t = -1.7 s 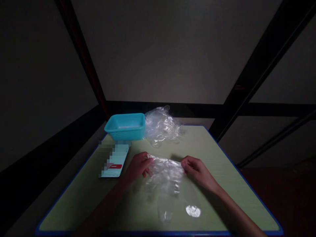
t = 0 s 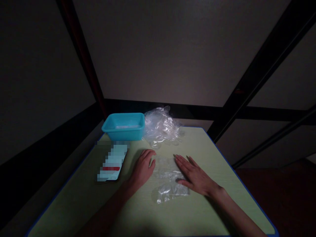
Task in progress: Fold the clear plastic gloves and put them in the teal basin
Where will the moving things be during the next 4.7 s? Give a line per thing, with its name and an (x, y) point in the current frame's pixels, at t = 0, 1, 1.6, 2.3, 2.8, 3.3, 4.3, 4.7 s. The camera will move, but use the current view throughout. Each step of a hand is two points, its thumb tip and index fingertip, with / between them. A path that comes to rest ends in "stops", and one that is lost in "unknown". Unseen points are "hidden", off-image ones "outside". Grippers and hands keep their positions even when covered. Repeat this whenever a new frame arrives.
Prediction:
clear plastic glove: (169, 179) (177, 174) (172, 172) (168, 173) stops
left hand: (152, 160)/(157, 157) (178, 171)/(177, 158) (175, 170)/(168, 157) (161, 166)/(156, 154) (154, 163)/(156, 152) (161, 176)/(170, 175) (162, 187)/(165, 186) (165, 196)/(166, 187)
right hand: (176, 183)/(173, 159) (175, 178)/(172, 158) (173, 182)/(173, 157) (173, 181)/(173, 158) (175, 181)/(174, 156) (181, 192)/(179, 187) (185, 189)/(184, 193) (187, 184)/(186, 190)

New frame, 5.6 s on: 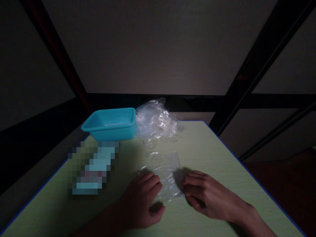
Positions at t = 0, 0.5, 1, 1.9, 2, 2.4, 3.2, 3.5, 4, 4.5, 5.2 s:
clear plastic glove: (165, 176) (166, 173) (166, 173) (165, 172) (165, 172) (165, 171) (166, 171) (165, 172) (163, 173) (163, 167) (164, 162)
left hand: (161, 203)/(164, 194) (160, 202)/(162, 194) (155, 188)/(161, 192) (156, 187)/(161, 192) (156, 187)/(162, 191) (156, 189)/(164, 190) (156, 192)/(165, 185) (151, 192)/(157, 178) (141, 189)/(150, 171) (140, 181)/(149, 164) (144, 171)/(146, 155)
right hand: (188, 196)/(188, 203) (189, 190)/(188, 198) (191, 193)/(188, 198) (184, 190)/(170, 179) (184, 188)/(170, 179) (183, 187)/(170, 181) (184, 187)/(173, 184) (184, 186)/(175, 186) (184, 183)/(177, 186) (176, 164)/(185, 171) (178, 158)/(177, 153)

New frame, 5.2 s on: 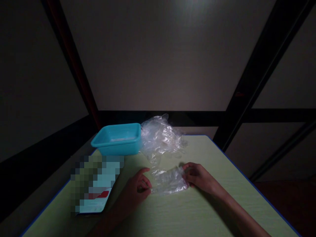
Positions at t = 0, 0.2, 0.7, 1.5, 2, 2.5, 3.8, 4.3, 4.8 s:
clear plastic glove: (168, 180) (168, 178) (168, 178) (166, 178) (160, 179) (161, 179) (171, 193) (169, 187) (169, 187)
left hand: (148, 190)/(150, 171) (148, 190)/(150, 171) (148, 188)/(150, 172) (145, 188)/(150, 172) (146, 181)/(148, 178) (148, 183)/(150, 179) (160, 207)/(169, 199) outside/(188, 216) outside/(189, 217)
right hand: (183, 175)/(182, 170) (186, 176)/(183, 167) (187, 176)/(181, 168) (191, 180)/(181, 167) (167, 189)/(163, 169) (164, 193)/(164, 171) (186, 171)/(182, 173) (175, 167)/(170, 167) (173, 176)/(171, 171)

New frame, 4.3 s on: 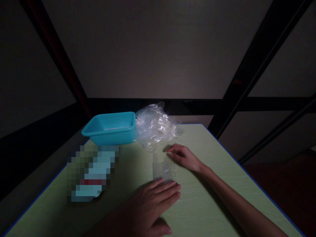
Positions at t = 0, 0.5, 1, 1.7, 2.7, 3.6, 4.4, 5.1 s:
left hand: outside/(182, 197) (174, 236)/(183, 197) (173, 233)/(184, 197) (173, 206)/(179, 197) (170, 204)/(177, 193) (169, 199)/(176, 191) stops
right hand: (170, 154)/(166, 154) (169, 162)/(166, 158) (168, 163)/(164, 158) (166, 160)/(164, 153) (163, 159)/(164, 152) (162, 152)/(161, 157) (152, 175)/(141, 164) (149, 157)/(145, 150)

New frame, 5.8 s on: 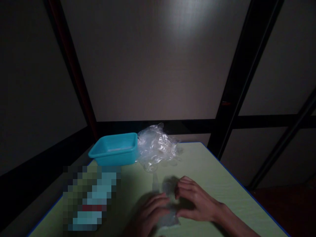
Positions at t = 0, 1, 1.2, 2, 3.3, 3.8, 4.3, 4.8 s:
clear plastic glove: (167, 203) (163, 203) (163, 202) (165, 201) (165, 191) (165, 192) (165, 191) (168, 191)
left hand: (165, 230)/(171, 215) (149, 218)/(157, 210) (149, 227)/(159, 210) (152, 214)/(162, 215) (154, 204)/(155, 183) (155, 201)/(154, 182) (156, 197)/(154, 182) (160, 220)/(169, 191)
right hand: (176, 219)/(175, 205) (169, 226)/(170, 226) (169, 225)/(172, 226) (172, 215)/(173, 218) (169, 181)/(173, 188) (170, 181)/(173, 189) (171, 183)/(170, 182) (170, 181)/(170, 181)

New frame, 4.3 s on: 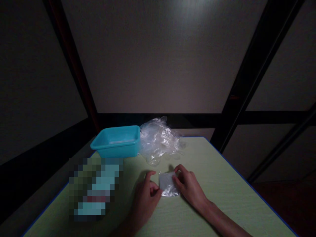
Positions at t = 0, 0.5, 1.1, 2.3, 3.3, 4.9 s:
left hand: (159, 190)/(157, 175) (163, 211)/(172, 184) (169, 220)/(172, 189) (159, 214)/(167, 183) (166, 205)/(171, 182) (166, 188)/(158, 190)
right hand: (174, 176)/(173, 176) (174, 175)/(173, 174) (176, 180)/(168, 177) (169, 206)/(167, 178) (164, 201)/(164, 177) (173, 187)/(178, 185)

